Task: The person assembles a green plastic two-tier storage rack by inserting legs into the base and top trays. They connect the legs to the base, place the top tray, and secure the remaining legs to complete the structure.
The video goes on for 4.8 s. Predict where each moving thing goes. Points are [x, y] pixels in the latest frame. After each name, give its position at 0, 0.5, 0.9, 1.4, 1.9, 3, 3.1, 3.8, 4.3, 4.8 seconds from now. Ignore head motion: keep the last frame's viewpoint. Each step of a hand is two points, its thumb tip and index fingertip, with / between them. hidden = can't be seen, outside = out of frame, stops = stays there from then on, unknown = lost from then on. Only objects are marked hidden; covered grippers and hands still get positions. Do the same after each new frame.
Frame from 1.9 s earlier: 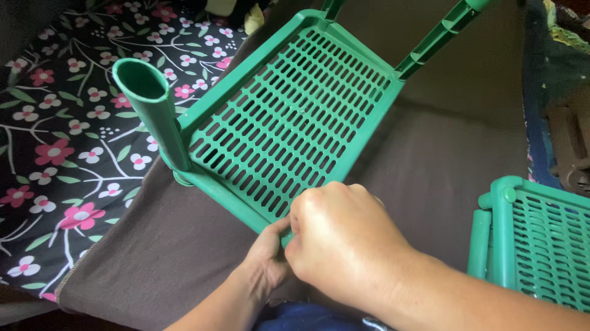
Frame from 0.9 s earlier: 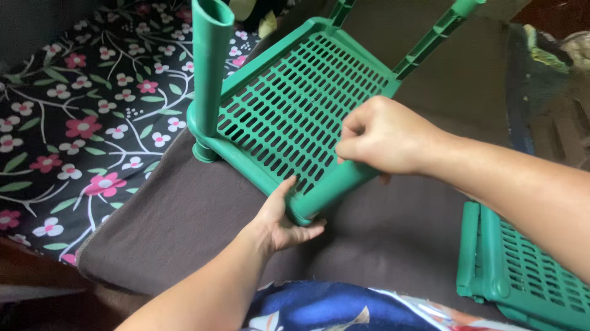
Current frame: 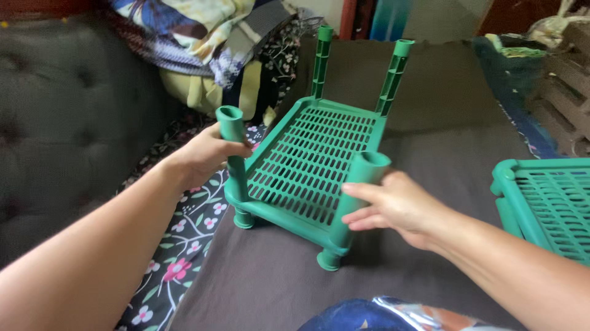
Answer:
green base tray with legs: [312, 161] [347, 146] [356, 179] [357, 184] [371, 174] [356, 170] [357, 168] [360, 168] [362, 155] [362, 155]
green plastic rack leg: [355, 202] [513, 156] [498, 121] [482, 132] [508, 114] [469, 97] [468, 96] [473, 95] [500, 100] [500, 100]
pair of spare green trays: [553, 202] [553, 202] [553, 202] [553, 202] [553, 202] [553, 202] [553, 202] [553, 202] [553, 202] outside
left hand: [253, 151]/[251, 138] [441, 209]/[447, 164] [527, 252]/[513, 212] [531, 223]/[502, 188] [259, 99]/[225, 61] [260, 93]/[243, 109] [262, 95]/[243, 109] [269, 105]/[256, 107] [415, 187]/[418, 170] [568, 278]/[581, 208]
right hand: [344, 183]/[347, 182] [531, 127]/[524, 132] [508, 116]/[497, 112] [495, 112]/[491, 109] [539, 135]/[519, 141] [505, 145]/[487, 143] [505, 143]/[487, 141] [516, 122]/[501, 123] outside outside

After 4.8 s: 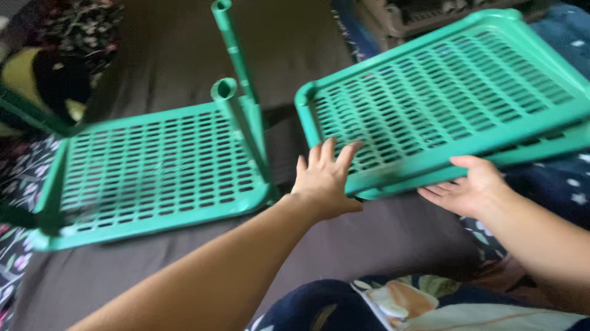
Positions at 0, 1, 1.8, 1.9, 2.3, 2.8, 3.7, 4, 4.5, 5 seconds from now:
green slotted top tray: hidden [465, 137] [490, 162] [493, 168] [502, 186] [564, 226] outside [411, 104] [84, 85] [93, 102]
pair of spare green trays: [438, 101] [449, 71] [445, 57] [440, 55] [441, 57] [428, 92] [352, 100] stops
bunch of green rack legs: hidden [426, 147] [461, 168] [462, 171] [467, 190] [537, 230] outside [426, 58] [27, 80] [38, 113]
left hand: [358, 212]/[356, 142] [339, 133]/[350, 87] [338, 111]/[353, 61] [335, 110]/[350, 60] [321, 110]/[332, 74] [342, 122]/[353, 92] [391, 182]/[363, 146] [165, 224]/[220, 174] outside outside
right hand: [452, 159]/[436, 169] [448, 187]/[446, 190] [504, 213]/[485, 218] [516, 220]/[503, 220] [528, 244]/[518, 240] outside outside [470, 149]/[453, 129] [67, 137]/[90, 123] [63, 187]/[95, 201]

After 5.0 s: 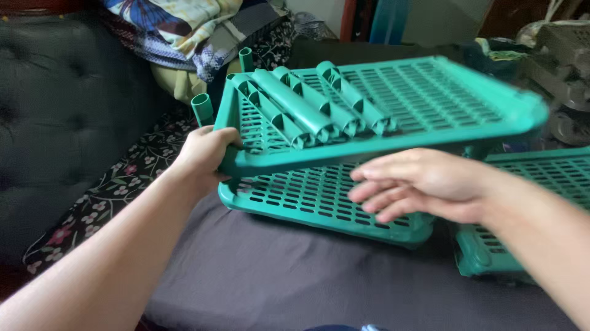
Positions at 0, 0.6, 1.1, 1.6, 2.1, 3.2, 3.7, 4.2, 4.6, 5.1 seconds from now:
green slotted top tray: [373, 110] [375, 99] [367, 104] [360, 112] [352, 105] [358, 103] [357, 109] [351, 93] [354, 98] [350, 88]
bunch of green rack legs: [309, 103] [288, 94] [286, 94] [288, 97] [284, 100] [286, 84] [362, 56] [477, 150] [530, 195] [501, 222]
left hand: [242, 137]/[244, 132] [250, 138]/[246, 129] [252, 140]/[238, 132] [253, 135]/[239, 129] [255, 130]/[237, 124] [257, 127]/[255, 119] [252, 122]/[255, 114] [232, 112]/[237, 108] [231, 111]/[237, 114] [209, 80]/[213, 86]
right hand: [365, 161]/[358, 178] [285, 138]/[316, 92] [298, 138]/[319, 76] [301, 130]/[334, 62] [296, 137]/[322, 97] [316, 139]/[313, 92] [383, 114]/[383, 59] unknown

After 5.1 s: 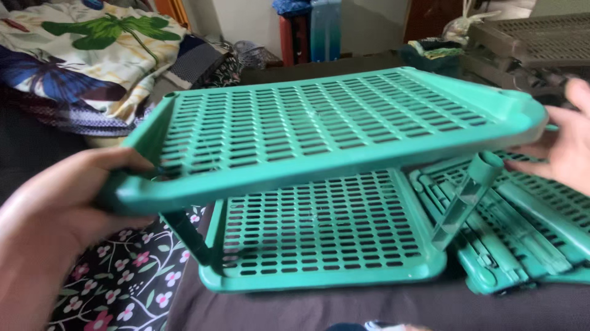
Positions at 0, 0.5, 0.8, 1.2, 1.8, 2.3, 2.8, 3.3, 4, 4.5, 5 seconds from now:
green slotted top tray: [327, 127] [325, 122] [328, 110] [336, 110] [331, 112] [331, 112] [331, 115] [319, 117] [324, 115] [323, 103] [308, 114]
left hand: [150, 155]/[157, 159] [133, 123]/[140, 131] [138, 138]/[155, 147] [151, 134]/[171, 141] [143, 138]/[164, 144] [142, 138]/[164, 144] [149, 138]/[168, 144] [146, 137]/[164, 142] [143, 135]/[159, 143] [226, 15]/[216, 33] [497, 146]/[534, 82]
right hand: [533, 118]/[515, 114] [530, 110]/[509, 121] [541, 105]/[515, 113] [535, 110]/[516, 119] [546, 115]/[533, 126] [547, 115]/[530, 125] [545, 120]/[521, 127] [534, 117]/[503, 129] [528, 116]/[497, 128] [528, 108]/[497, 118] [542, 107]/[502, 110]

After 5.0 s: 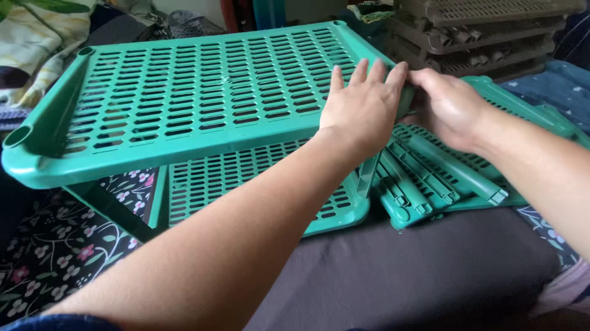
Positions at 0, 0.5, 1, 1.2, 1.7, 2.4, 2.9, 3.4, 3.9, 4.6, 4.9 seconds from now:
green base tray with legs: [235, 182] [310, 184] [293, 185] [294, 184] [297, 181] [310, 176] [323, 177] [356, 197] stops
green slotted top tray: [217, 92] [223, 61] [196, 18] [199, 18] [214, 20] [222, 33] [243, 52] [249, 78] [243, 93] [246, 96] [238, 103]
left hand: [381, 110]/[401, 50] [368, 86]/[401, 30] [337, 27]/outside [334, 30]/outside [336, 36]/[384, 0] [338, 56]/[383, 5] [359, 98]/[388, 34] [367, 140]/[396, 71] [385, 81]/[370, 65] [367, 104]/[353, 82] [361, 109]/[346, 88]
right hand: [417, 72]/[390, 78] [363, 122]/[359, 126] [364, 89]/[365, 96] [362, 91]/[365, 100] [359, 93]/[362, 103] [358, 101]/[365, 109] [360, 115]/[363, 111] [417, 76]/[369, 108] [404, 81]/[364, 100] [388, 97]/[352, 131] [380, 109]/[348, 145]

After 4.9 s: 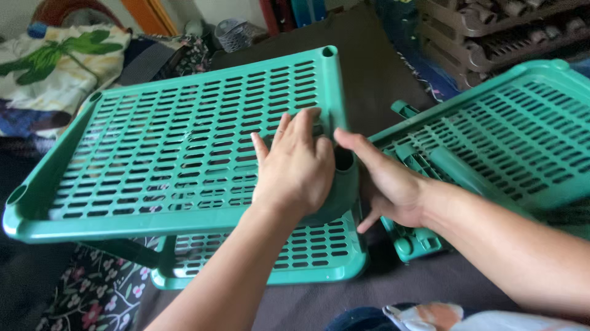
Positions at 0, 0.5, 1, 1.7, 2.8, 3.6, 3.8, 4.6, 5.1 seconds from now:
green base tray with legs: [309, 250] [311, 249] [332, 242] [343, 179] [313, 223] [321, 228] [323, 229] [327, 226] [326, 221]
green plastic rack leg: hidden hidden hidden [364, 131] [350, 171] [345, 163] [346, 164] [349, 161] [350, 147]
green slotted top tray: [189, 147] [195, 150] [209, 142] [224, 127] [191, 154] [183, 156] [183, 157] [184, 157] [189, 156]
left hand: [322, 138]/[313, 112] [342, 120]/[333, 107] [384, 96]/[350, 83] [293, 192]/[307, 113] [334, 130]/[345, 92] [379, 49]/[343, 102] [380, 49]/[340, 99] [367, 37]/[350, 69] [335, 68]/[337, 57]
right hand: [347, 135]/[325, 171] [329, 219]/[333, 204] [348, 212]/[334, 193] [312, 255]/[287, 236] [313, 155]/[313, 138] [330, 161]/[330, 152] [332, 159]/[328, 147] [338, 155]/[331, 146] [349, 64]/[316, 100]

